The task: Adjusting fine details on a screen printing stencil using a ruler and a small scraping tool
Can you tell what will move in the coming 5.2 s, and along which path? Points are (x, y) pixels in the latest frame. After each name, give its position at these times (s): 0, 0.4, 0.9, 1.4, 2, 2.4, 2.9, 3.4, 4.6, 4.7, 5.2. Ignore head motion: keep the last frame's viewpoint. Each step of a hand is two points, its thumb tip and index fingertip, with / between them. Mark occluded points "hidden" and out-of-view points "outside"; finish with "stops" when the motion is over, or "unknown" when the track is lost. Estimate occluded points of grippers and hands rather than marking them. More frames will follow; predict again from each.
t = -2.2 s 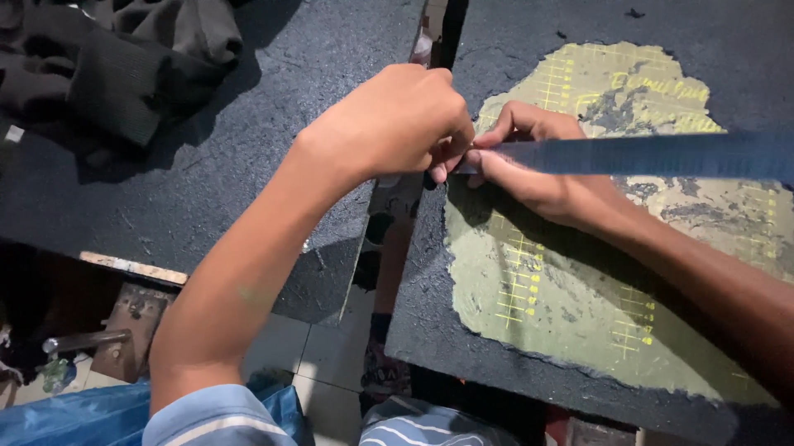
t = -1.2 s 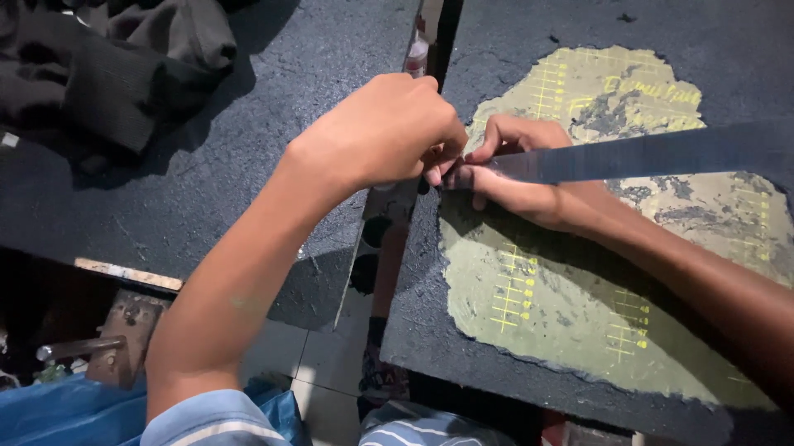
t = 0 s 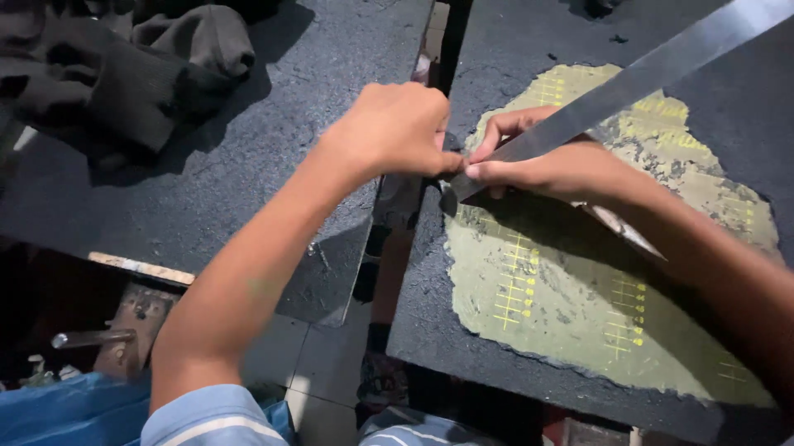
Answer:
long steel ruler: (633, 84) (659, 84) (629, 119) (554, 80) (601, 70) (565, 83) (571, 83) (607, 73) (696, 80) (677, 111) (624, 159)
left hand: (462, 158)/(417, 156) (456, 167)/(428, 171) (441, 159)/(418, 177) (440, 158)/(405, 149) (444, 158)/(406, 149) (440, 158)/(408, 162) (440, 157)/(412, 167) (442, 157)/(408, 165) (424, 145)/(417, 143) (428, 146)/(416, 137) (433, 127)/(410, 137)
right hand: (466, 168)/(480, 169) (539, 97)/(548, 81) (477, 179)/(491, 169) (460, 154)/(479, 159) (485, 129)/(508, 131) (462, 142)/(485, 144) (463, 140)/(484, 145) (484, 115)/(510, 122) (540, 72)/(534, 57) (513, 102)/(509, 86) (485, 171)/(486, 153)

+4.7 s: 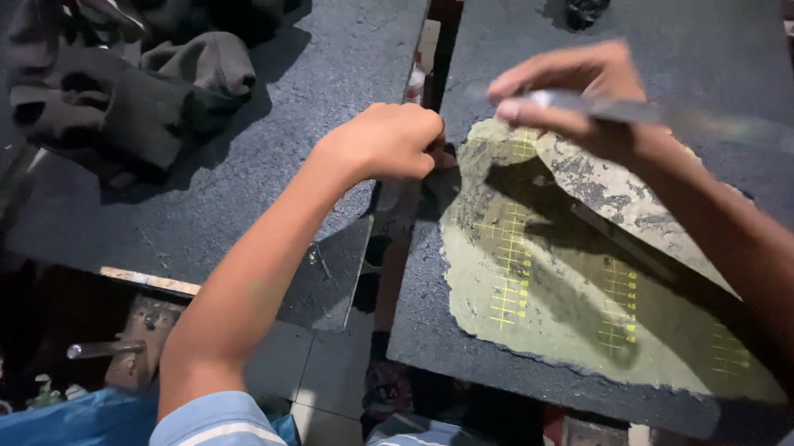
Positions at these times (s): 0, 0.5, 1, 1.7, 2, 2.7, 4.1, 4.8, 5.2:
long steel ruler: (651, 115) (607, 162) (610, 176) (606, 213) (601, 215) (610, 258) (657, 221) (645, 216) (597, 262)
left hand: (423, 156)/(411, 148) (427, 138)/(406, 149) (437, 153)/(418, 161) (430, 153)/(401, 165) (429, 154)/(402, 167) (431, 154)/(405, 164) (447, 184)/(406, 191) (434, 183)/(401, 185) (442, 176)/(403, 182)
right hand: (499, 113)/(496, 98) (478, 178)/(478, 161) (476, 182)/(474, 166) (470, 179)/(475, 179) (475, 180)/(484, 178) (482, 163)/(497, 170) (499, 140)/(497, 118) (470, 199)/(474, 181) (462, 185)/(461, 186)

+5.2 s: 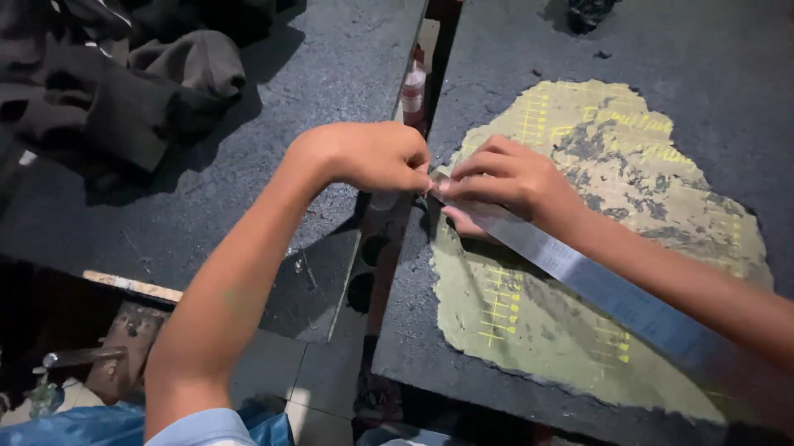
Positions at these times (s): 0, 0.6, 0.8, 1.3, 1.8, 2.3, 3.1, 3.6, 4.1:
long steel ruler: (589, 280) (607, 266) (613, 272) (618, 269) (627, 276) (628, 276) (612, 287) (646, 280) (657, 280)
left hand: (433, 183)/(392, 188) (428, 174)/(389, 187) (427, 171)/(389, 185) (422, 169)/(391, 182) (486, 284)/(495, 298) outside/(518, 375) (387, 224)/(387, 217) (483, 373)/(429, 358) (466, 221)/(402, 208)
right hand: (452, 194)/(451, 195) (456, 188)/(454, 187) (449, 206)/(452, 202) (446, 206)/(457, 193) (456, 180)/(454, 169) (455, 188)/(462, 169) (452, 196)/(461, 178) (462, 173)/(475, 162) (461, 180)/(476, 177)

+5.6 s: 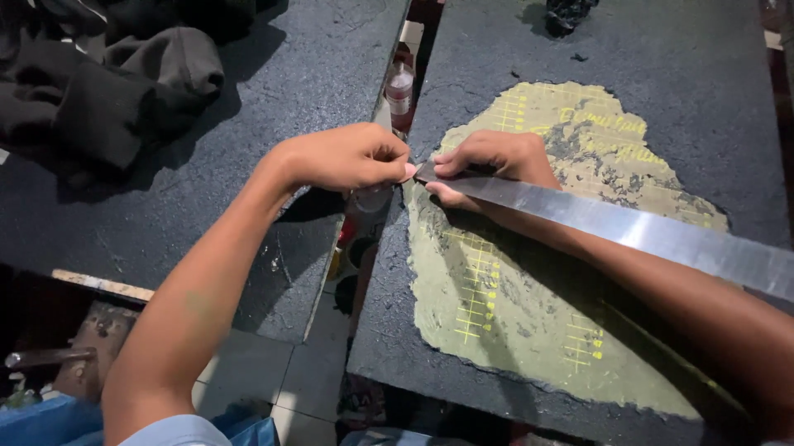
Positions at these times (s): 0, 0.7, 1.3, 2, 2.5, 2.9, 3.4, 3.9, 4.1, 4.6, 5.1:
long steel ruler: (614, 224) (630, 111) (622, 131) (586, 235) (581, 226) (624, 149) (619, 143) (602, 148) (598, 161) (572, 228) (570, 255)
left hand: (406, 170)/(383, 187) (410, 146)/(389, 163) (410, 145)/(407, 142) (419, 130)/(398, 146) (414, 153)/(403, 141) (428, 167)/(418, 158) (415, 157)/(400, 153) (413, 152)/(399, 154) stops
right hand: (434, 186)/(440, 175) (456, 128)/(467, 145) (454, 138)/(463, 124) (429, 202)/(435, 190) (431, 183)/(436, 175) (486, 106)/(504, 119) (465, 133)/(481, 132) (429, 199)/(435, 169) (432, 193)/(437, 167) (432, 184)/(442, 180) (436, 183)/(456, 183)

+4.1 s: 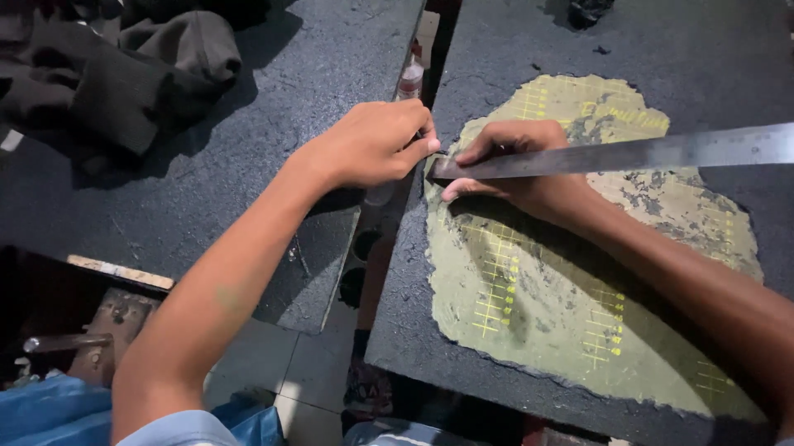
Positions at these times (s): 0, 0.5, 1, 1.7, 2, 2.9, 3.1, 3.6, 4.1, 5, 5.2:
long steel ruler: (627, 155) (596, 223) (592, 250) (589, 262) (588, 271) (617, 282) (609, 250) (672, 181) (677, 193) (686, 206) (682, 207)
left hand: (432, 141)/(418, 146) (433, 142)/(418, 147) (432, 140)/(416, 145) (433, 140)/(417, 143) (434, 143)/(417, 146) (434, 122)/(439, 94) (436, 100)/(428, 115) (467, 105)/(456, 109) (510, 59)/(498, 43) (561, 25)/(523, 22) (515, 67)/(493, 22)
right hand: (452, 185)/(459, 159) (452, 176)/(462, 172) (455, 176)/(476, 176) (448, 169)/(468, 180) (446, 162)/(466, 172) (464, 141)/(482, 154) (482, 118)/(502, 129) (542, 85)/(557, 103) (548, 84)/(559, 105) (562, 73)/(566, 95) (558, 78)/(561, 97)

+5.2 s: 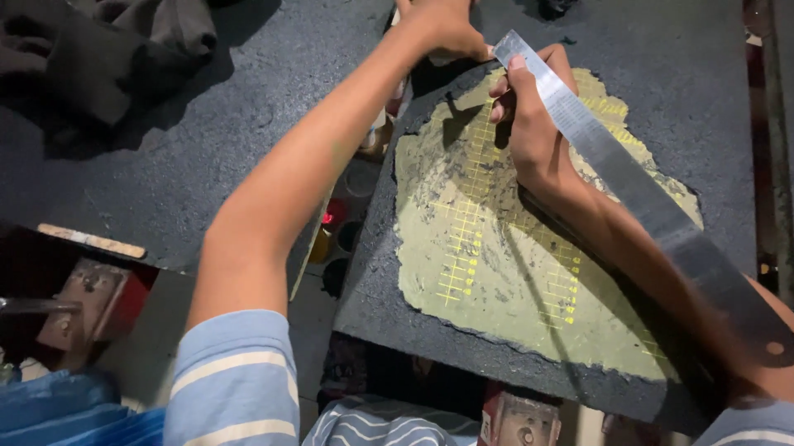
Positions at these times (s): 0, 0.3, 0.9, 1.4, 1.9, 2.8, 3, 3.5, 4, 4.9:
long steel ruler: (627, 180) (629, 154) (636, 158) (607, 107) (579, 111) (541, 96) (535, 111) (553, 82) (558, 125) (549, 147)
left hand: (488, 54)/(468, 10) (468, 48)/outside (436, 72)/(418, 33) (403, 166)/(371, 156) (389, 152)/(381, 144) (383, 168)/(393, 156) (386, 162)/(387, 156) (392, 145)/(409, 130) (410, 121)/(408, 139) (380, 172)/(374, 148)
right hand: (516, 57)/(521, 77) (505, 68)/(519, 60) (503, 75)/(518, 62) (428, 143)/(447, 152) (434, 213)/(443, 175) (399, 151)/(425, 147) (393, 157)/(424, 158) (384, 147)/(408, 150) (482, 234)/(513, 233) (406, 189)/(402, 169)

